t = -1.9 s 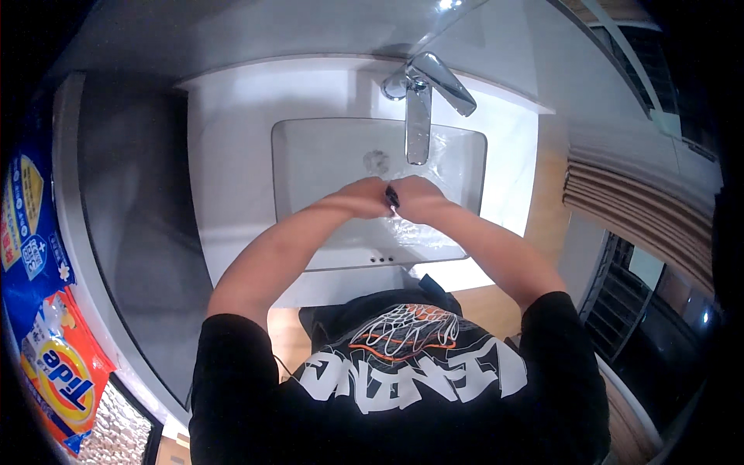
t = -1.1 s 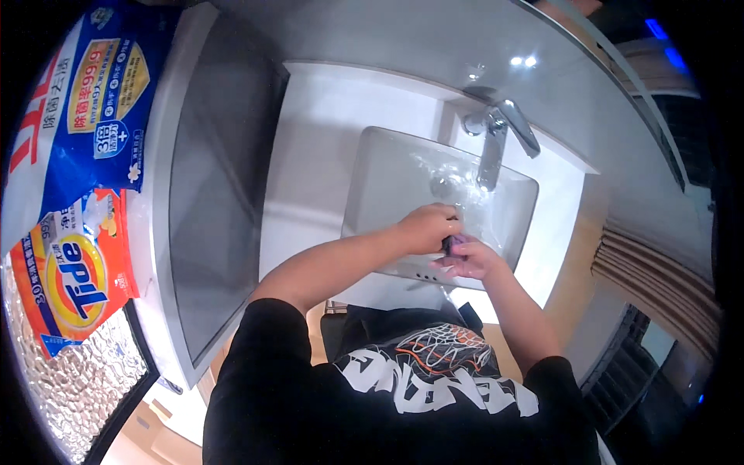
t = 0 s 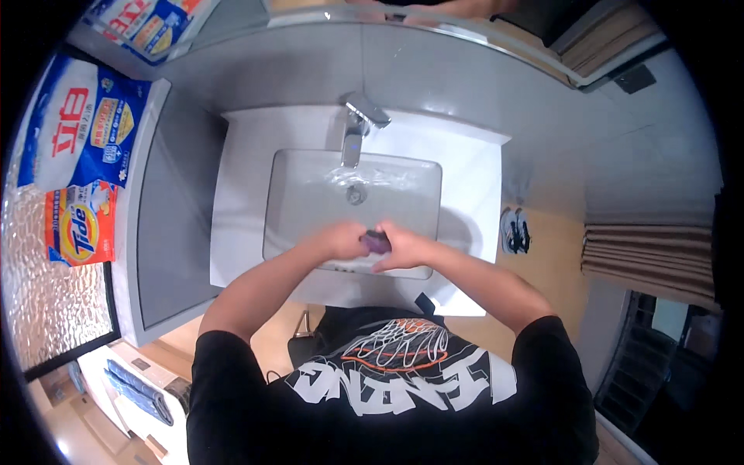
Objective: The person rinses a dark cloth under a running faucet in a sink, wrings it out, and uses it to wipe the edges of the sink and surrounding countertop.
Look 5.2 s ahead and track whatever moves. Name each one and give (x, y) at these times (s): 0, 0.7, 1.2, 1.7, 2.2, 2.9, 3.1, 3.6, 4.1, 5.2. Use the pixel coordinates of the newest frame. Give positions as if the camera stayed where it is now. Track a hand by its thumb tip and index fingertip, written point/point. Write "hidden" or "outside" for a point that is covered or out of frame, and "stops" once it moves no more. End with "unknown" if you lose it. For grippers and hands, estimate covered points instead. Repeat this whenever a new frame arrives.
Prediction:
purple and dark gray cloth: (374, 242) (363, 227) (347, 222) (371, 211) (467, 181) (416, 117) (382, 112) (461, 127) (524, 155) (368, 218)
left hand: (370, 254)/(364, 253) (367, 247)/(361, 245) (356, 244)/(350, 238) (366, 239)/(357, 233) (428, 242)/(416, 216) (389, 254)/(385, 240) (380, 262)/(376, 247) (372, 267)/(365, 254) (362, 263)/(354, 247) (364, 208)/(362, 205)
right hand: (375, 256)/(380, 239) (364, 229)/(366, 218) (348, 221)/(353, 216) (379, 219)/(385, 203) (478, 171)/(484, 173) (416, 125)/(418, 123) (383, 123)/(382, 116) (455, 134)/(454, 128) (518, 151)/(522, 150) (375, 219)/(374, 209)

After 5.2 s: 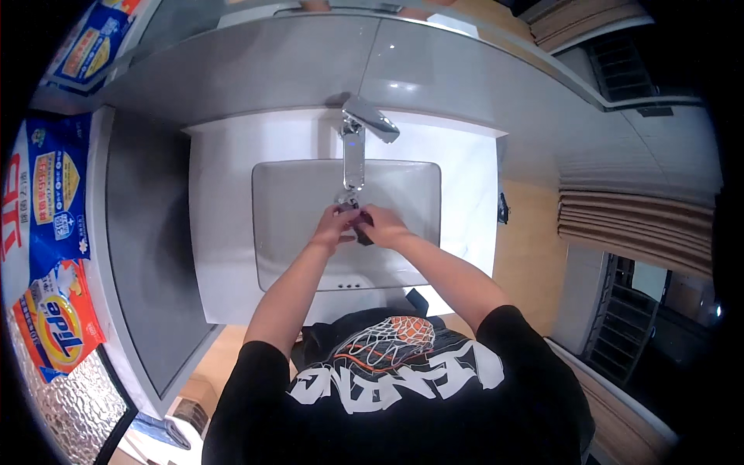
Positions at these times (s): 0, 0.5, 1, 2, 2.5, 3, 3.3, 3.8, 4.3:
purple and dark gray cloth: (359, 223) (360, 225) (349, 229) (358, 228) (365, 219) (353, 246) (353, 228) (348, 219) (347, 228)
left hand: (355, 214)/(350, 209) (356, 226)/(346, 215) (337, 206)/(357, 210) (348, 229)/(343, 217) (362, 231)/(362, 219) (342, 234)/(348, 230) (349, 238)/(349, 234) (339, 231)/(340, 220) (326, 231)/(322, 221)
right hand: (368, 224)/(364, 212) (378, 227)/(372, 214) (354, 221)/(349, 215) (366, 235)/(371, 223) (381, 223)/(374, 209) (347, 263)/(335, 249) (359, 238)/(359, 227) (352, 242)/(352, 214) (349, 241)/(356, 238)

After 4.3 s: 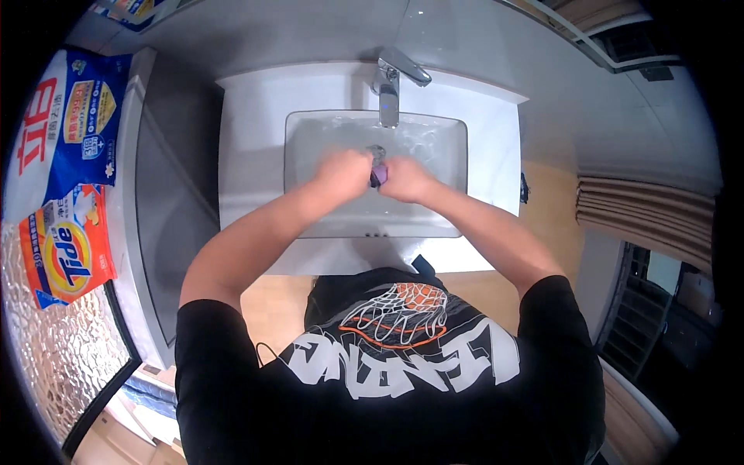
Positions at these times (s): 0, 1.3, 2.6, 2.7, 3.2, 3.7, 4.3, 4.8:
purple and dark gray cloth: (379, 174) (376, 183) (223, 80) (239, 78) (377, 72) (254, 77) (219, 86) (291, 119)
left hand: (359, 176)/(356, 165) (373, 194)/(368, 188) (227, 81)/(219, 91) (251, 79)/(241, 88) (379, 85)/(371, 75) (259, 81)/(250, 85) (219, 87)/(211, 94) (296, 134)/(296, 133)
right hand: (381, 188)/(387, 185) (376, 185)/(382, 182) (392, 212)/(410, 178) (400, 220)/(419, 190) (433, 231)/(453, 210) (436, 237)/(455, 220) (460, 258)/(475, 244) (423, 219)/(428, 204)

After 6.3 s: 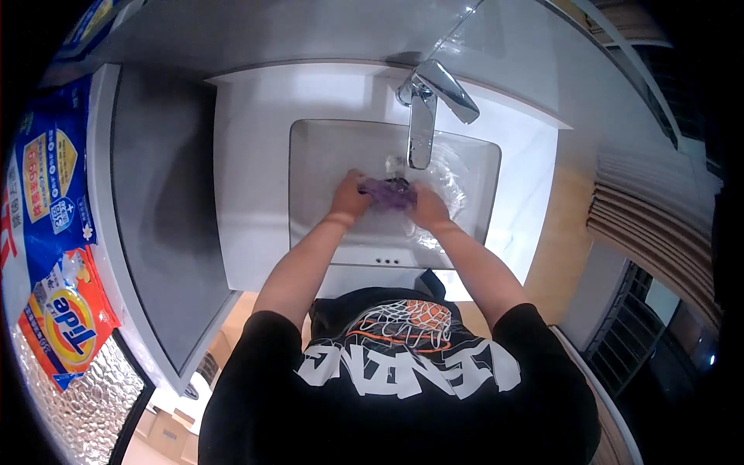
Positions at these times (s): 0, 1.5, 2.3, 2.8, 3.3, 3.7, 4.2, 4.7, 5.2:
purple and dark gray cloth: (389, 193) (394, 200) (396, 198) (380, 200) (391, 200) (390, 203) (417, 206) (403, 210) (387, 212)
left hand: (364, 190)/(365, 178) (382, 173)/(395, 176) (380, 197)/(378, 181) (379, 174)/(393, 178) (379, 201)/(376, 188) (396, 226)/(388, 198) (405, 211)/(401, 190) (396, 200)/(395, 195) (406, 218)/(395, 218)
right hand: (413, 205)/(411, 196) (396, 198)/(385, 194) (420, 200)/(416, 190) (386, 201)/(389, 202) (401, 210)/(398, 196) (399, 206)/(398, 198) (432, 222)/(435, 205) (401, 235)/(393, 231) (407, 205)/(403, 194)

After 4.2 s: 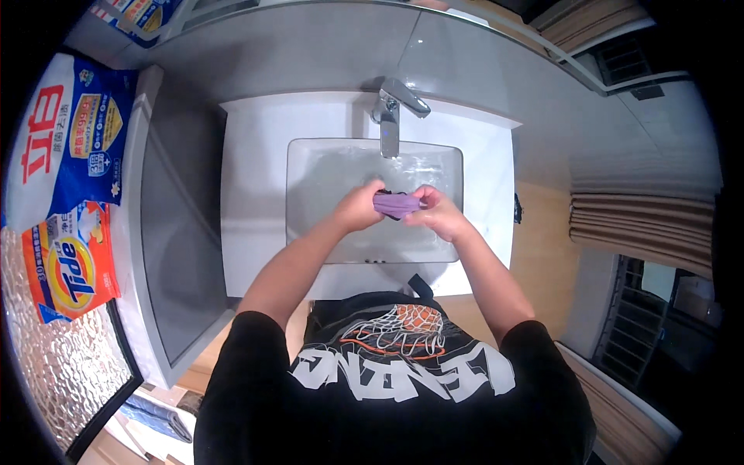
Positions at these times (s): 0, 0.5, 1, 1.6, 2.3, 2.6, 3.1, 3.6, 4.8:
purple and dark gray cloth: (396, 205) (385, 209) (371, 213) (384, 209) (370, 202) (377, 222) (371, 214) (389, 209) (441, 221)
left hand: (387, 212)/(382, 195) (377, 200)/(377, 196) (387, 215)/(379, 218) (377, 202)/(380, 194) (368, 215)/(363, 213) (376, 215)/(379, 204) (363, 224)/(361, 203) (377, 222)/(379, 194) (427, 242)/(424, 217)
right hand: (409, 214)/(411, 201) (385, 230)/(378, 230) (388, 207)/(384, 199) (370, 227)/(372, 229) (372, 214)/(376, 198) (368, 224)/(371, 217) (374, 218)/(380, 213) (395, 226)/(400, 213) (454, 237)/(442, 212)

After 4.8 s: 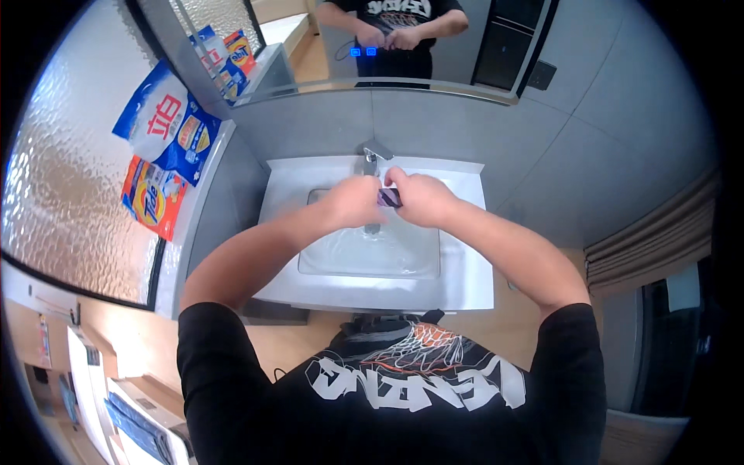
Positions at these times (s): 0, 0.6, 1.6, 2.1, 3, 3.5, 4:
purple and dark gray cloth: (389, 198) (366, 160) (364, 217) (401, 213) (474, 260) (443, 285) (283, 274)
left hand: (382, 214)/(378, 196) (370, 186)/(361, 172) (364, 215)/(364, 212) (370, 238)/(378, 236) (434, 253)/(434, 244) (298, 361)/(296, 364) (275, 395)/(278, 398)
right hand: (400, 209)/(389, 192) (373, 153)/(368, 146) (369, 228)/(372, 221) (424, 200)/(421, 203) (513, 240)/(516, 237) (423, 298)/(432, 274) (257, 289)/(264, 266)

